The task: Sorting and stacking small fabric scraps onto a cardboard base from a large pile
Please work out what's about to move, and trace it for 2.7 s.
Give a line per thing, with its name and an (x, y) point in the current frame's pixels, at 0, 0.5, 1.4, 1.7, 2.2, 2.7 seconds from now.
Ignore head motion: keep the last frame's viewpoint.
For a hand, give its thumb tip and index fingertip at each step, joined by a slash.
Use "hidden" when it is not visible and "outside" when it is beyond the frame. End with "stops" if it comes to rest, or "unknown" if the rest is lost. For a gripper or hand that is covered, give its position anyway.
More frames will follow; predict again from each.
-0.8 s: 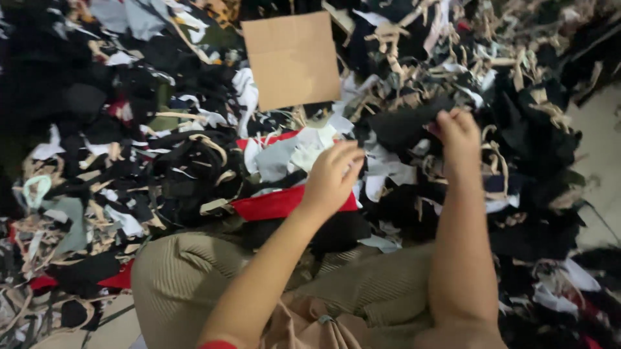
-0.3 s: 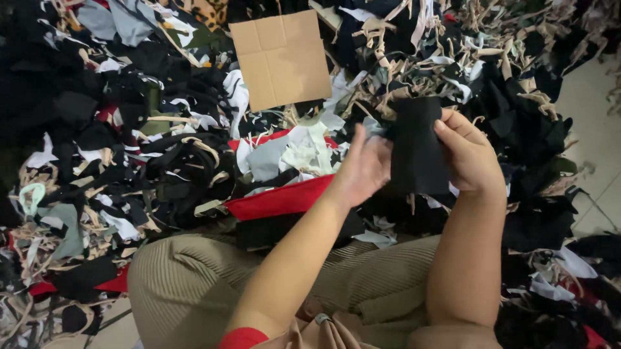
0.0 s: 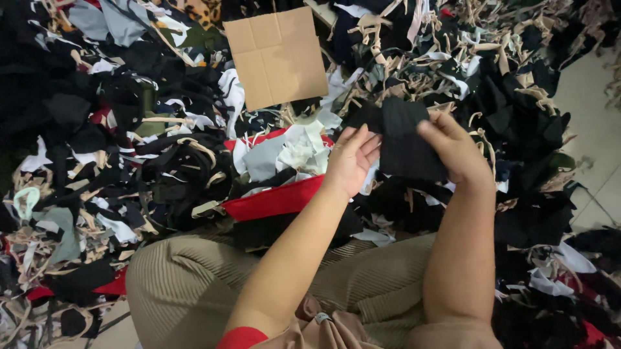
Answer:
black fabric scrap: (408, 142) (421, 147) (285, 152) (263, 158) (265, 175) (265, 171)
left hand: (367, 129)/(363, 133) (391, 149)/(394, 151) (271, 143)/(259, 137) (243, 159)/(221, 144) (238, 190)/(225, 172) (253, 192)/(245, 172)
right hand: (415, 131)/(419, 116) (454, 137)/(481, 100) (311, 161)/(319, 133) (292, 161)/(311, 118) (294, 179)/(305, 140) (287, 181)/(279, 163)

